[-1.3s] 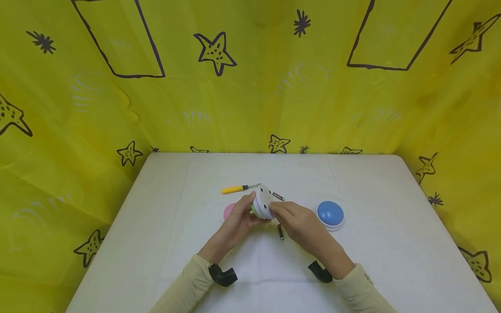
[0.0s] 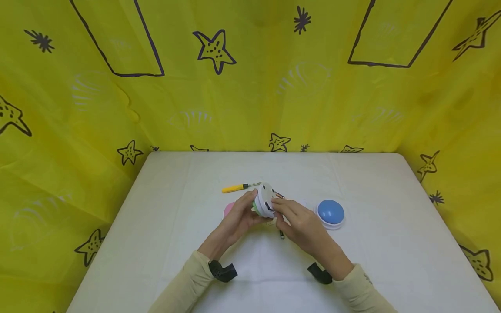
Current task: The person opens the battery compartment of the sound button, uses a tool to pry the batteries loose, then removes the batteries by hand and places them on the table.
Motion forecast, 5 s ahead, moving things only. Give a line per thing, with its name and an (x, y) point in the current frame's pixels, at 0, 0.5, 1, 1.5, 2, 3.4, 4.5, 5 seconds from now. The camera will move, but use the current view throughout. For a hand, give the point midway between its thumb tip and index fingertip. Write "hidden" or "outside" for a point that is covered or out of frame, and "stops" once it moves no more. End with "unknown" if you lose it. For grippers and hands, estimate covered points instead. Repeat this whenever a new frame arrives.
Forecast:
green and white sound button: (263, 200) (263, 201) (259, 200) (246, 196) (239, 193) (216, 186) (218, 187) (228, 188)
yellow-handled screwdriver: (240, 187) (240, 187) (240, 187) (240, 187) (240, 187) (241, 189) (249, 169) (263, 168)
orange and black battery: hidden (271, 203) (266, 203) (251, 197) (245, 194) (220, 186) (220, 189) (230, 190)
orange and black battery: hidden (271, 208) (267, 206) (253, 201) (247, 199) (221, 191) (221, 193) (230, 195)
left hand: (264, 190) (263, 190) (259, 190) (246, 187) (238, 184) (209, 178) (212, 177) (222, 178)
right hand: (279, 212) (284, 204) (285, 199) (280, 202) (274, 196) (242, 189) (247, 172) (266, 166)

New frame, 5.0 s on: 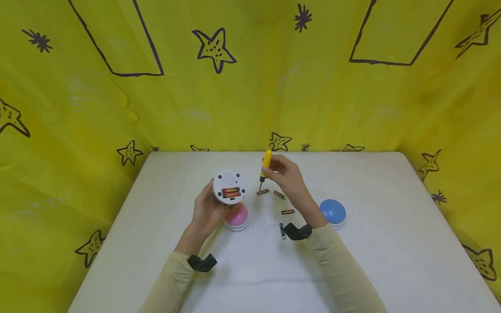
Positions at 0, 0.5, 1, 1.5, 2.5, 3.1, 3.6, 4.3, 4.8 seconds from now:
green and white sound button: (229, 188) (237, 188) (242, 191) (251, 193) (250, 190) (252, 186) (260, 184) (259, 180) (259, 179)
yellow-handled screwdriver: (265, 170) (276, 172) (278, 174) (284, 174) (281, 180) (291, 175) (288, 179) (274, 197) (262, 210)
orange and black battery: (230, 190) (239, 191) (246, 193) (253, 197) (251, 194) (255, 187) (264, 184) (264, 179) (264, 176)
orange and black battery: (231, 195) (240, 195) (248, 197) (256, 201) (252, 199) (258, 191) (267, 186) (268, 182) (268, 178)
left hand: (222, 178) (232, 179) (237, 183) (244, 185) (243, 181) (245, 179) (252, 179) (249, 176) (248, 175)
right hand: (266, 166) (280, 167) (284, 170) (288, 171) (291, 176) (301, 169) (294, 177) (276, 201) (273, 211)

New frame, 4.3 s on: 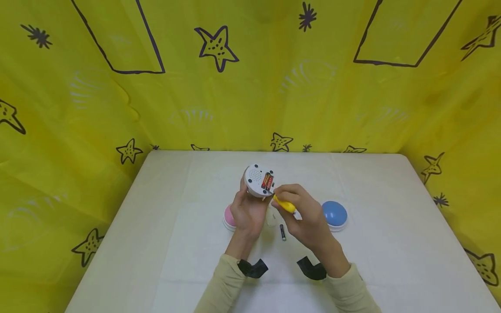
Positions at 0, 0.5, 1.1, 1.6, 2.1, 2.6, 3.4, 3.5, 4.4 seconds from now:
green and white sound button: (260, 181) (260, 180) (261, 181) (261, 181) (255, 182) (252, 186) (246, 187) (244, 187) (244, 194)
yellow-handled screwdriver: (283, 203) (270, 216) (268, 219) (269, 220) (283, 238) (288, 259) (346, 220) (355, 217) (361, 222)
orange and black battery: (265, 180) (265, 177) (268, 177) (266, 177) (260, 178) (257, 183) (250, 185) (248, 186) (247, 196)
orange and black battery: (269, 183) (269, 179) (271, 180) (270, 180) (263, 180) (260, 186) (253, 189) (252, 190) (249, 201)
left hand: (250, 177) (249, 175) (251, 175) (250, 175) (245, 175) (242, 179) (237, 180) (236, 181) (235, 186)
right hand: (278, 203) (274, 213) (270, 216) (270, 219) (283, 242) (295, 254) (344, 204) (353, 202) (366, 210)

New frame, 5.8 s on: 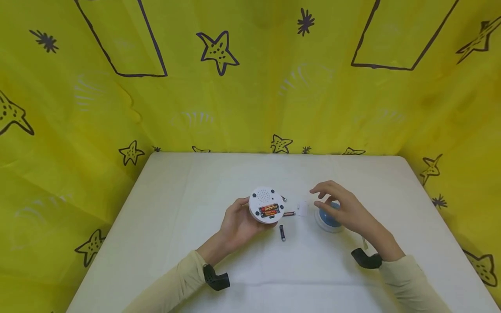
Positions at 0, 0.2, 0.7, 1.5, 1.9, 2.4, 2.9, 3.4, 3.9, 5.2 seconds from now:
green and white sound button: (266, 205) (270, 208) (272, 210) (273, 211) (269, 208) (259, 204) (255, 201) (256, 200) (261, 205) (269, 218)
orange and black battery: (268, 208) (272, 210) (275, 212) (276, 214) (280, 212) (292, 210) (290, 225) (290, 227) stops
orange and black battery: (270, 213) (274, 215) (277, 217) (278, 219) (274, 217) (264, 210) (259, 208) (260, 207) (266, 211) (273, 228)
left hand: (261, 194) (265, 196) (268, 198) (270, 199) (266, 197) (255, 195) (251, 193) (251, 192) (255, 195) (265, 209)
right hand: (317, 200) (308, 205) (288, 215) (288, 217) (289, 214) (299, 215) (298, 229) (298, 231) (288, 222) (277, 230)

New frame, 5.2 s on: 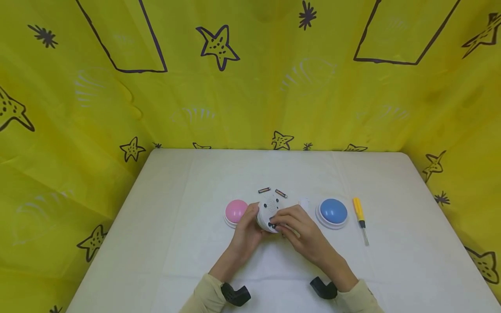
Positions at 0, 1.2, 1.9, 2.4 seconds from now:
green and white sound button: (269, 215) (259, 203) (240, 186) (231, 181)
orange and black battery: (273, 225) (296, 244) (305, 246) (308, 246)
left hand: (266, 207) (260, 194) (248, 183) (239, 181)
right hand: (277, 227) (300, 246) (307, 247) (316, 249)

